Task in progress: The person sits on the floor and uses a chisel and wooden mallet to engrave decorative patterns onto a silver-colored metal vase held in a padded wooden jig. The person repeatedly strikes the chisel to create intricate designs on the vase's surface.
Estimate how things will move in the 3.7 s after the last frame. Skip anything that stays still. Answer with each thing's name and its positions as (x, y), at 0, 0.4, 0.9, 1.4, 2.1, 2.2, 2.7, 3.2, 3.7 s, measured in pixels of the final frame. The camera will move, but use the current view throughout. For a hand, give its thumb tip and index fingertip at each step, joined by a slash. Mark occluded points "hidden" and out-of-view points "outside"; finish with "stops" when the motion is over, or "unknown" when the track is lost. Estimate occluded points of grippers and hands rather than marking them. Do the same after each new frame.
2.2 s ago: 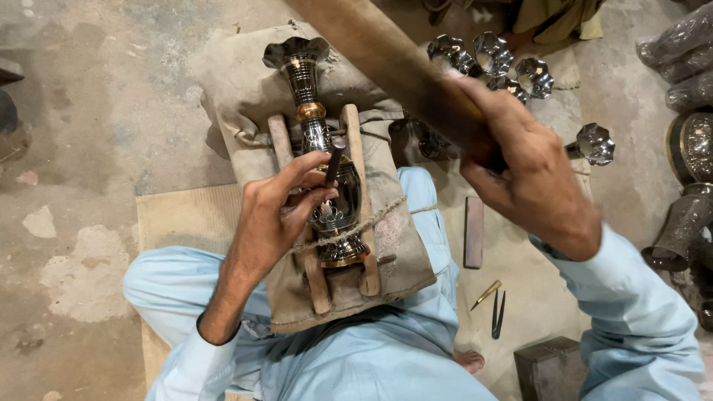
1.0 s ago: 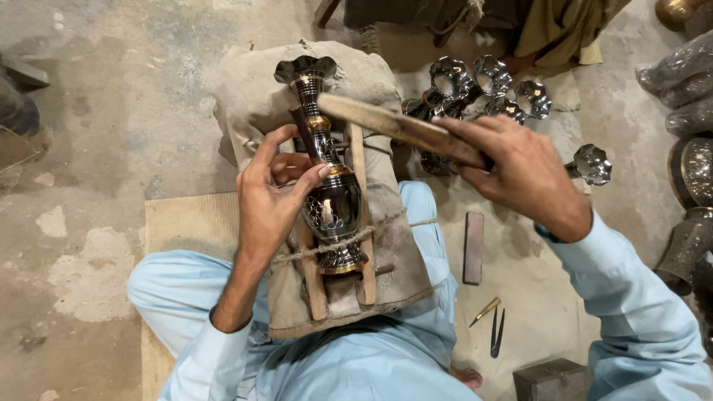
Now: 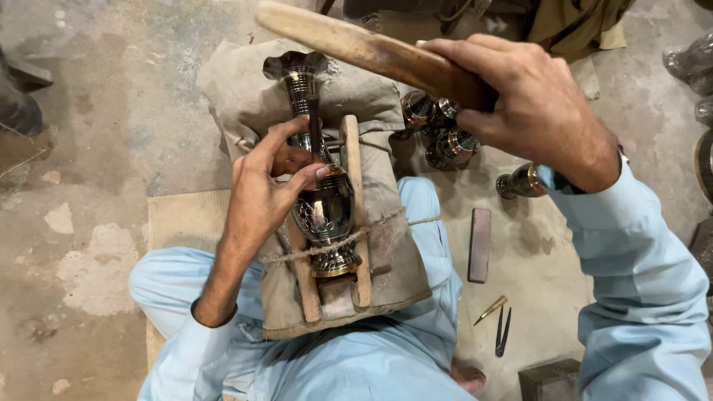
dark metal chisel: (315, 129) (318, 131) (322, 132) (340, 143) (343, 141) (344, 140) (350, 149) (342, 147) (306, 145)
flat wooden mallet stick: (390, 58) (400, 69) (406, 65) (436, 79) (434, 153) (427, 172) (438, 135) (441, 110) (376, 51)
left hand: (320, 169)/(306, 121) (322, 169)/(309, 121) (324, 171)/(317, 123) (327, 177)/(336, 129) (331, 180)/(339, 130) (335, 176)/(344, 127) (331, 181)/(348, 135) (329, 179)/(339, 133) (315, 179)/(297, 133)
right hand: (469, 115)/(425, 45) (463, 125)/(432, 49) (458, 143)/(435, 65) (472, 167)/(456, 97) (462, 201)/(458, 146) (458, 211)/(446, 158) (486, 177)/(481, 120) (476, 169)/(473, 110) (443, 101)/(410, 34)

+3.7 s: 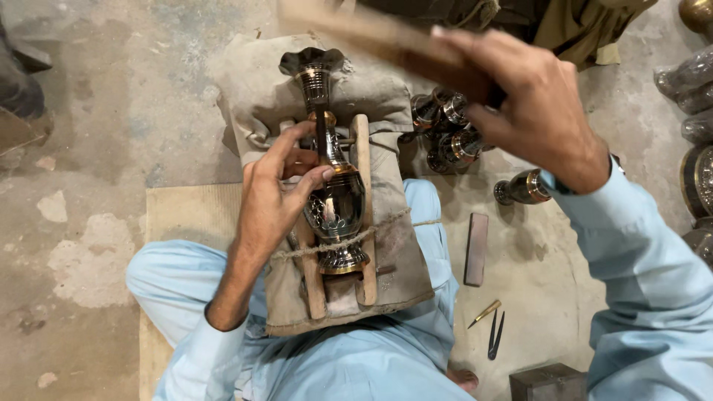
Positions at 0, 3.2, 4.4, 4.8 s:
dark metal chisel: (322, 137) (283, 139) (300, 129) (329, 133)
flat wooden mallet stick: (401, 47) (292, 9) (313, 28) (358, 64)
left hand: (330, 171)/(314, 124) (316, 164)/(279, 133) (326, 161)/(293, 129) (337, 169)/(321, 127)
right hand: (462, 99)/(437, 31) (355, 78)/(338, 6) (413, 71)/(369, 30) (428, 98)/(409, 50)

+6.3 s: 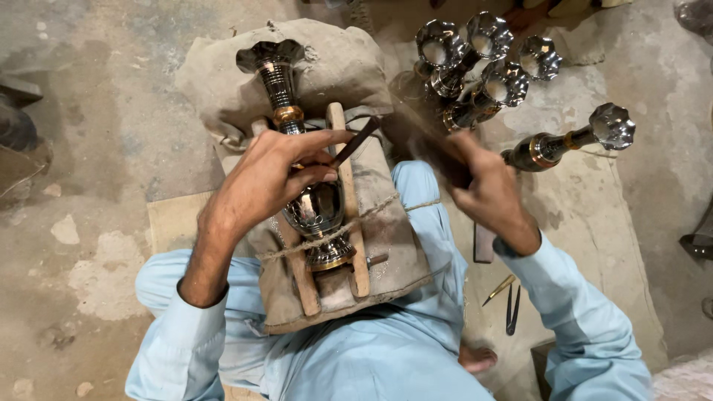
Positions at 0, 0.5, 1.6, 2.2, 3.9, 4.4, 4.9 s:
dark metal chisel: (355, 141) (359, 153) (306, 132) (283, 134) (269, 142) (291, 135) (313, 131)
flat wooden mallet stick: (432, 145) (420, 136) (383, 86) (334, 27) (294, 31) (350, 40) (412, 56)
left hand: (333, 175)/(349, 131) (334, 178)/(354, 139) (310, 173)/(296, 126) (297, 171)/(274, 131) (292, 171)/(264, 138) (302, 172)/(280, 130) (313, 174)/(304, 128)
right hand: (447, 172)/(448, 143) (456, 183)/(453, 153) (466, 107)/(420, 45) (423, 79)/(363, 15) (396, 70)/(325, 22) (422, 91)/(367, 36) (449, 114)/(410, 57)

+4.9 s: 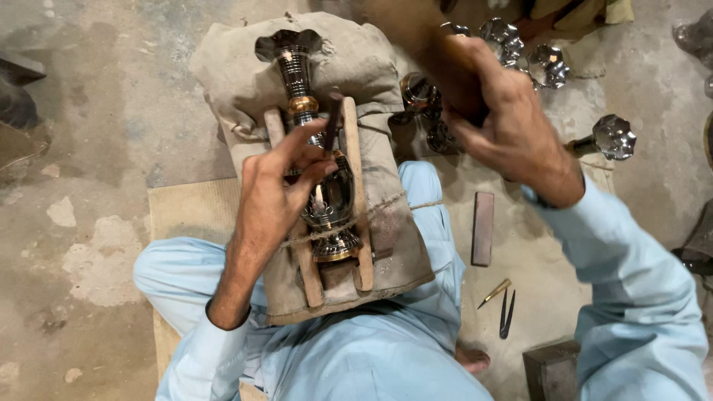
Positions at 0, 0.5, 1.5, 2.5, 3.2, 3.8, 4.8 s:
dark metal chisel: (332, 125) (349, 133) (379, 185) (298, 140) (319, 146) (346, 154) (368, 177)
flat wooden mallet stick: (435, 56) (455, 72) (498, 206) (410, 48) (400, 54) (405, 126) (491, 154)
left hand: (330, 167)/(323, 121) (336, 172)/(339, 124) (321, 183)/(370, 167) (315, 169)/(290, 132) (324, 178)/(310, 135) (330, 184)/(337, 143) (334, 194)/(366, 165)
right hand: (466, 114)/(433, 56) (475, 146)/(480, 91) (467, 196)/(482, 175) (466, 110)/(429, 40) (462, 114)/(418, 37) (473, 147)/(454, 101) (479, 196)/(488, 154)

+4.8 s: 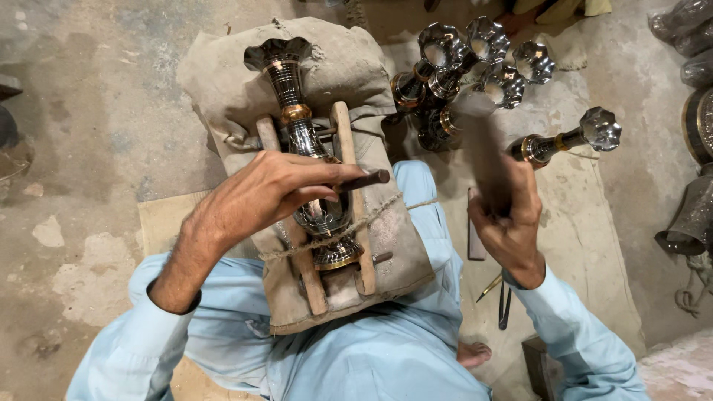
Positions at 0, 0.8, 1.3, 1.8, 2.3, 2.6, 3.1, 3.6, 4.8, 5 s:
dark metal chisel: (363, 182) (342, 171) (332, 162) (304, 155) (300, 160) (297, 161) (278, 154) (277, 151) (337, 155) (339, 149)
flat wooden mallet stick: (486, 154) (428, 159) (414, 130) (376, 86) (351, 53) (336, 65) (329, 65) (278, 45) (469, 58) (422, 123)
left hand: (329, 200)/(361, 170) (326, 192)/(342, 154) (319, 190)/(323, 146) (312, 185)/(293, 144) (309, 189)/(294, 151) (310, 190)/(287, 153) (300, 177)/(271, 144) (304, 179)/(269, 143) (321, 189)/(327, 143) (326, 184)/(334, 139)
right hand: (473, 196)/(483, 155) (486, 167)/(482, 129) (484, 140)/(464, 94) (452, 112)/(425, 36) (430, 116)/(373, 52) (416, 111)/(354, 47) (419, 99)/(360, 30) (383, 68)/(320, 16) (472, 141)/(444, 90) (486, 162)/(459, 110)

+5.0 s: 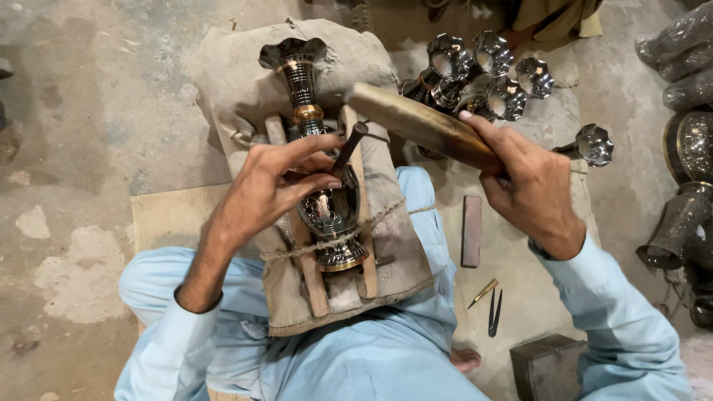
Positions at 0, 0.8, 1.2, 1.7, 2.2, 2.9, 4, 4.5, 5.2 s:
dark metal chisel: (349, 148) (378, 198) (373, 191) (354, 166) (336, 149) (301, 151) (275, 143) (283, 140) (307, 138)
flat wooden mallet stick: (429, 127) (467, 202) (501, 188) (498, 80) (478, 56) (350, 78) (338, 52) (298, 59) (423, 24)
left hand: (333, 182)/(345, 137) (326, 198)/(373, 186) (319, 197)/(367, 176) (331, 191)/(347, 154) (325, 183)/(326, 140) (315, 180)/(293, 143) (307, 168)/(275, 138) (311, 170)/(283, 139) (323, 174)/(301, 130)
right hand: (488, 167)/(467, 116) (482, 178)/(497, 158) (480, 170)/(486, 142) (480, 138)/(474, 103) (484, 122)/(456, 74) (447, 70)/(387, 12) (424, 52)/outside (353, 38)/(313, 11) (449, 62)/(420, 19)

